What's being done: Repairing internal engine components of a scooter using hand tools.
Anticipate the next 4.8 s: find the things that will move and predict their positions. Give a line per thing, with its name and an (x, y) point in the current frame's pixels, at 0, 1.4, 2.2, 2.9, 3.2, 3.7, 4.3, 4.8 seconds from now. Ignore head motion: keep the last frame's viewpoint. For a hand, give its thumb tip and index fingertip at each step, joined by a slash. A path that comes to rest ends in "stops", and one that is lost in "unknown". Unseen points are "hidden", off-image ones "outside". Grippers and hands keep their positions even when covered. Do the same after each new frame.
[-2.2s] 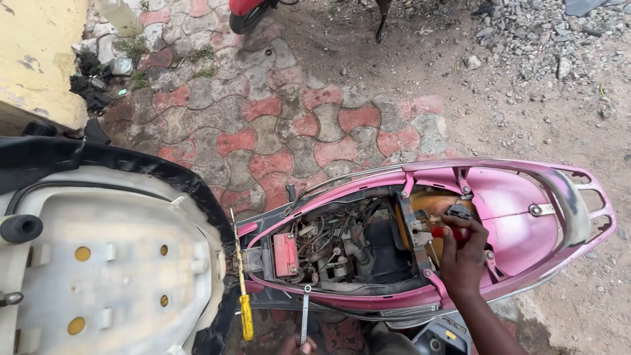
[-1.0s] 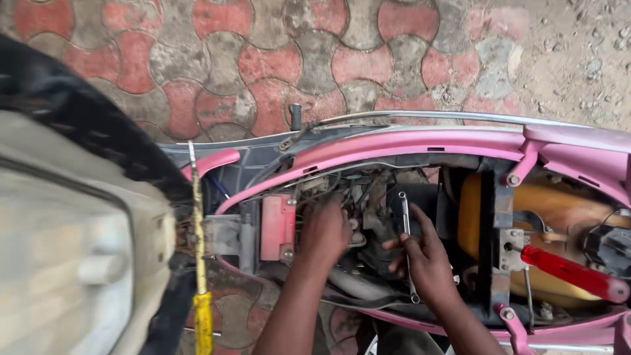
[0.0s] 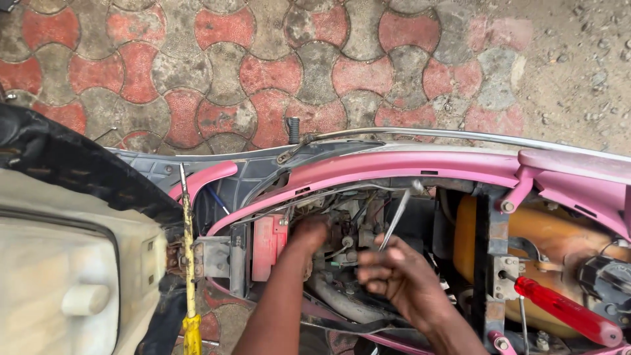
silver ring spanner: (388, 235) (321, 291) (326, 281) (316, 261) (332, 205) (333, 201) (313, 290) (316, 286)
left hand: (325, 222)/(329, 217) (337, 219)/(335, 214) (331, 231)/(331, 221) (327, 215)/(332, 224) (322, 208)/(331, 225) (319, 218)/(327, 223) (323, 226)/(325, 227) (328, 228)/(335, 229)
right hand: (394, 245)/(378, 244) (324, 298)/(318, 282) (329, 287)/(328, 283) (317, 271)/(318, 263) (322, 212)/(331, 218) (326, 205)/(329, 207) (318, 293)/(314, 282) (314, 293)/(311, 282)

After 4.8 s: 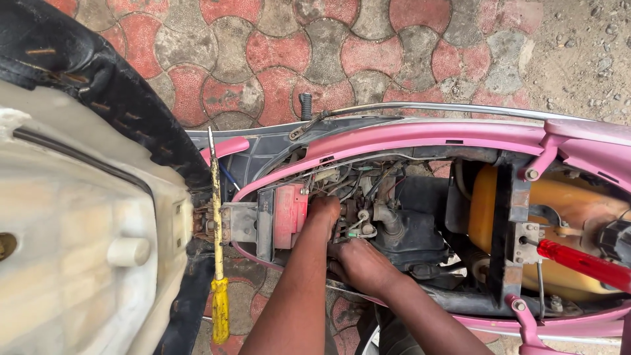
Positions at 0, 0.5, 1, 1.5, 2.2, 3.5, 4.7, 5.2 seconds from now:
silver ring spanner: (330, 260) (330, 262) (404, 281) (511, 308) (537, 303) (541, 297) (535, 303) (539, 309)
left hand: (335, 204)/(341, 205) (334, 201)/(341, 204) (333, 205)/(332, 204) (337, 207)/(325, 200) (326, 215)/(312, 208) (331, 220)/(324, 229) (323, 227)/(326, 230) (323, 228)/(324, 230)
right hand: (329, 267)/(325, 256) (334, 265)/(332, 256) (334, 169)/(341, 178) (499, 273)/(485, 285) (515, 253)/(521, 272) (516, 246)/(529, 271) (513, 257)/(524, 276) (515, 262)/(526, 281)

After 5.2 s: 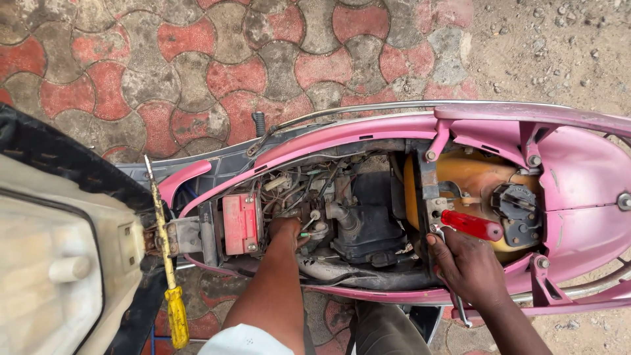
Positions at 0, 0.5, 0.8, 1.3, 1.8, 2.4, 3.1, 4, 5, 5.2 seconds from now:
silver ring spanner: (452, 277) (457, 279) (455, 280) (450, 287) (451, 285) (446, 298) (554, 251) (553, 228) stops
left hand: (299, 224)/(300, 225) (303, 227)/(304, 227) (300, 223)/(302, 222) (301, 225)/(303, 228) (298, 228)/(299, 229) (303, 229)/(308, 230) (319, 229)/(327, 231) (320, 213)/(325, 220) stops
right hand: (431, 238)/(445, 255) (437, 240)/(450, 255) (437, 242)/(451, 257) (437, 249)/(448, 261) (434, 247)/(445, 259) (431, 244)/(433, 268) (568, 229)/(580, 214) (357, 242)/(357, 234) (350, 218)/(338, 214) (350, 220)/(339, 218)

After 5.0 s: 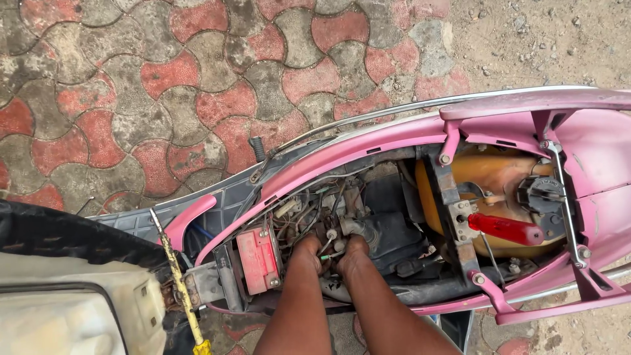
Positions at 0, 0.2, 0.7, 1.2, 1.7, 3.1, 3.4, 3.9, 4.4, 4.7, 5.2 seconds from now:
left hand: (324, 237)/(330, 240) (323, 236)/(329, 241) (326, 236)/(331, 236) (331, 237)/(337, 237) (332, 235)/(337, 236) (307, 243)/(310, 245) (300, 238)/(300, 237) (300, 246)/(294, 239) (300, 238)/(300, 244) (298, 238)/(299, 245) (305, 240)/(305, 242)
right hand: (350, 234)/(336, 231) (350, 236)/(338, 235) (351, 235)/(342, 234) (352, 232)/(338, 230) (351, 233)/(338, 230) (363, 228)/(360, 241) (333, 248)/(336, 253) (317, 241)/(320, 252) (313, 237)/(315, 248) (320, 235)/(324, 245) (306, 241)/(322, 234)

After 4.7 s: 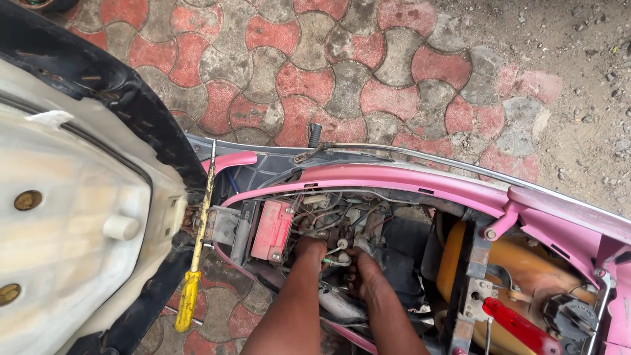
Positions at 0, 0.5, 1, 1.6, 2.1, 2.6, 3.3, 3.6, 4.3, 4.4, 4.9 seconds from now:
left hand: (325, 242)/(321, 249) (329, 247)/(325, 249) (336, 252)/(341, 242) (369, 255)/(365, 240) (368, 224)/(360, 221) (364, 229)/(355, 229) (363, 225)/(347, 213) (370, 218)/(355, 221) (372, 225)/(359, 228) (377, 225)/(360, 227) (376, 231)/(358, 224)
right hand: (350, 250)/(348, 261) (341, 248)/(355, 250) (345, 251)/(357, 248) (421, 319)/(435, 316) (424, 290)/(434, 299) (423, 286)/(430, 292) (424, 285)/(431, 292) (423, 284)/(430, 293) (428, 285)/(435, 293) stops

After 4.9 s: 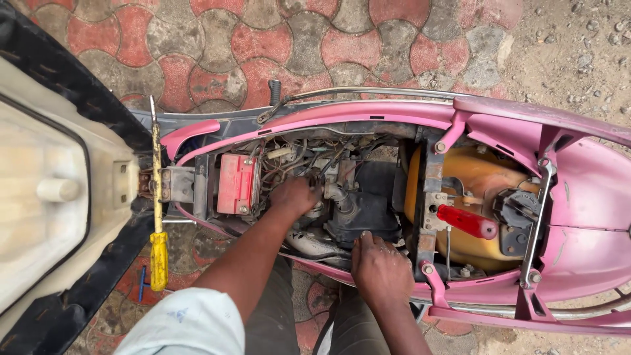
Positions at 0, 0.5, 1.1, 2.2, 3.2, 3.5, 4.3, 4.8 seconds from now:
left hand: (318, 193)/(303, 189) (308, 190)/(304, 185) (318, 195)/(308, 175) (317, 190)/(314, 186) (327, 185)/(310, 179) (325, 175)/(314, 186) (330, 178)/(310, 184) (312, 197)/(314, 180)

